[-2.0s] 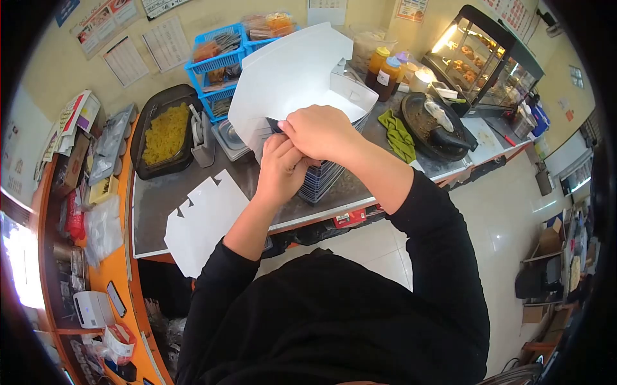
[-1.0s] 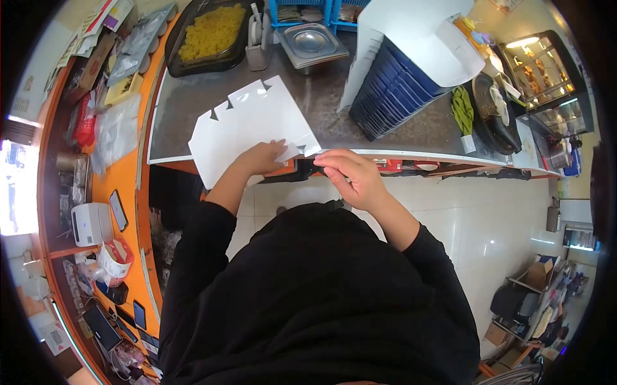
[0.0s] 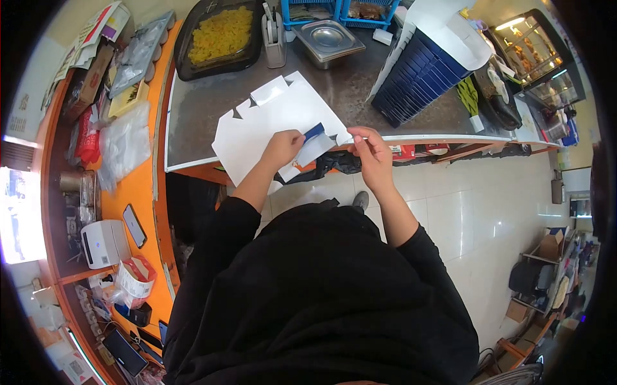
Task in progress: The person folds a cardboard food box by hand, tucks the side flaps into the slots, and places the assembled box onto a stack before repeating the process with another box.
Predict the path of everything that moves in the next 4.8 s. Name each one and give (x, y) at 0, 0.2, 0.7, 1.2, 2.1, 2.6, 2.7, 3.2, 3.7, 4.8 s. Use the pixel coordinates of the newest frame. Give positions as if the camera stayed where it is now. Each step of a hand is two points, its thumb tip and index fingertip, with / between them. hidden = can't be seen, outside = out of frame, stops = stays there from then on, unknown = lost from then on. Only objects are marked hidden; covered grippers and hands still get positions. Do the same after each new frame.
blue and white cardboard food box: (275, 127) (288, 132) (286, 155) (291, 157) (250, 151) (236, 133) (239, 128) (302, 149) (279, 147) (332, 183)
left hand: (304, 141)/(300, 139) (286, 116)/(291, 121) (299, 145)/(304, 149) (312, 198)/(318, 196) (244, 131)/(262, 115) (289, 153)/(298, 151) (291, 156)/(296, 143) (296, 190)/(296, 177) (306, 184)/(300, 172) (295, 187)/(287, 188)
right hand: (353, 139)/(347, 131) (336, 148)/(340, 128) (318, 133)/(320, 132) (368, 88)/(359, 74) (342, 190)/(305, 161) (303, 166)/(301, 137) (306, 171)/(303, 137) (338, 139)/(337, 110) (319, 163)/(319, 155) (364, 190)/(372, 155)

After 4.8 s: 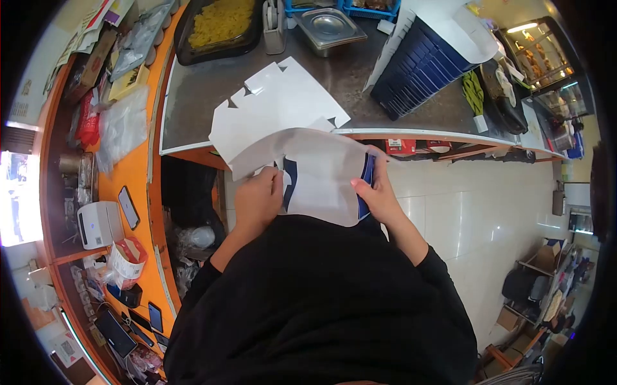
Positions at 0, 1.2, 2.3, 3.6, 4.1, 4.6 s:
blue and white cardboard food box: (318, 173) (502, 82) (507, 15) (458, 3) (461, 11) (461, 15)
left hand: (280, 175)/(273, 175) (461, 192)/(433, 41) (501, 75)/(498, 2) (456, 72)/(457, 60) (439, 67)/(451, 62) (325, 139)/(317, 121)
right hand: (350, 183)/(362, 146) (545, 98)/(504, 69) (512, 46)/(504, 25) (456, 33)/(458, 34) (449, 42)/(454, 54) (384, 125)/(373, 107)

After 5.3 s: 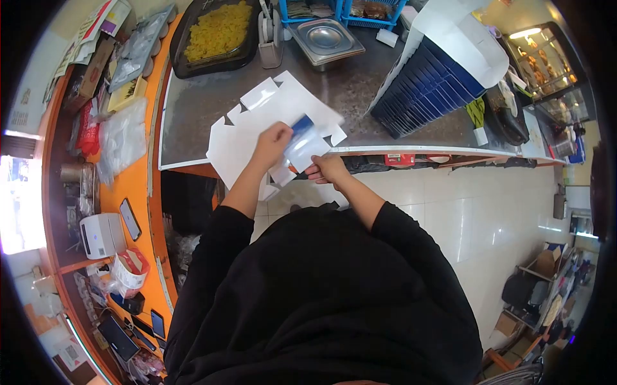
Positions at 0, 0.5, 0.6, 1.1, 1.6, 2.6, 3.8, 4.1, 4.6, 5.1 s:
blue and white cardboard food box: (270, 137) (253, 163) (247, 168) (268, 163) (224, 155) (275, 151) (249, 147) (275, 155) (301, 209) (382, 152)
left hand: (290, 131)/(290, 131) (271, 151)/(275, 155) (269, 156)/(273, 159) (266, 198)/(273, 199) (233, 139)/(250, 127) (254, 175)/(258, 171) (297, 206)/(294, 177) (217, 163)/(204, 140) (258, 210)/(252, 212) (346, 252)/(310, 144)
right hand: (309, 155)/(308, 168) (293, 140)/(296, 133) (285, 148)/(286, 143) (343, 100)/(331, 87) (267, 211)/(257, 167) (310, 129)/(314, 96) (291, 175)/(297, 150) (313, 192)/(323, 153) (341, 218)/(346, 181) (470, 182)/(430, 138)

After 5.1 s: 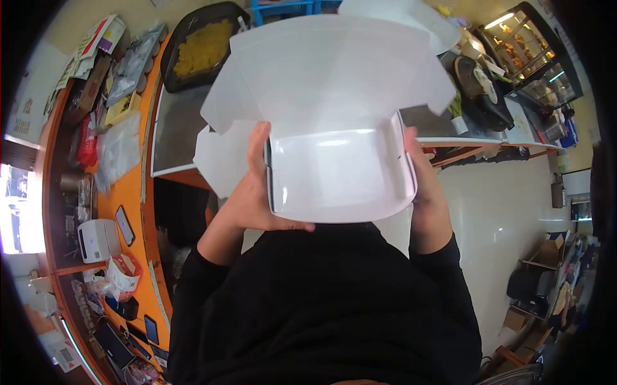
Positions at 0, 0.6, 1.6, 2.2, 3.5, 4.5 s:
blue and white cardboard food box: (333, 130) (483, 62) outside outside (398, 12) (398, 12)
blue and white cardboard food box: (220, 159) (220, 159) (220, 159) (220, 159) (250, 130) (221, 159)
left hand: (306, 226)/(259, 122) (418, 158)/(369, 26) (417, 68)/(410, 55) (399, 62)/(408, 56) (282, 152)/(279, 144) (247, 156)/(253, 158)
right hand: (413, 137)/(382, 114) (505, 146)/(517, 67) (407, 29)/(405, 19) (397, 37)/(409, 51) (306, 149)/(302, 145) (258, 147)/(257, 143)

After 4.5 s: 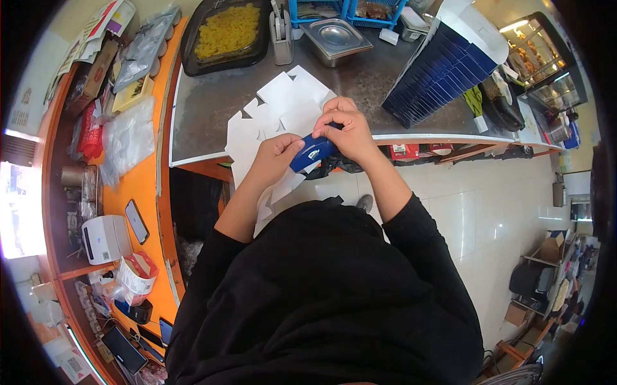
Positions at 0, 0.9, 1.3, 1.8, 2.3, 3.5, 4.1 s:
blue and white cardboard food box: (289, 144) (288, 124) (264, 97) (311, 134) (285, 135) (356, 187) (528, 107)
left hand: (301, 144)/(306, 146) (275, 103)/(291, 96) (290, 117)/(308, 118) (303, 160)/(302, 154) (318, 169)/(310, 152) (308, 190)/(300, 189) (465, 183)/(417, 66)
right hand: (318, 134)/(319, 131) (338, 171)/(317, 143) (320, 154)/(315, 129) (341, 105)/(337, 86) (329, 154)/(324, 148) (385, 188)/(381, 158) (538, 179)/(524, 93)

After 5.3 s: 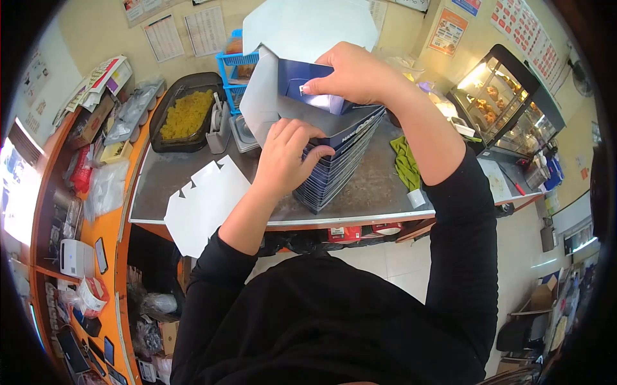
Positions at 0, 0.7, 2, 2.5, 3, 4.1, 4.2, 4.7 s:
blue and white cardboard food box: (299, 91) (310, 81) (276, 110) stops
blue and white cardboard food box: (204, 202) (204, 202) (210, 207) (177, 214) (170, 219) (132, 187) (129, 185) (151, 208)
left hand: (328, 153)/(317, 137) (328, 156)/(325, 147) (218, 200)/(221, 202) (204, 209)/(209, 210) (185, 231)/(194, 232) (173, 201)/(181, 201) (170, 204)/(180, 201) (181, 226)/(182, 217)
right hand: (309, 89)/(315, 78) (303, 118)/(324, 126) (244, 235)/(243, 222) (208, 204)/(209, 200) (219, 174)/(229, 170) (180, 214)/(174, 194) (181, 214)/(176, 191) (196, 204)/(194, 200)

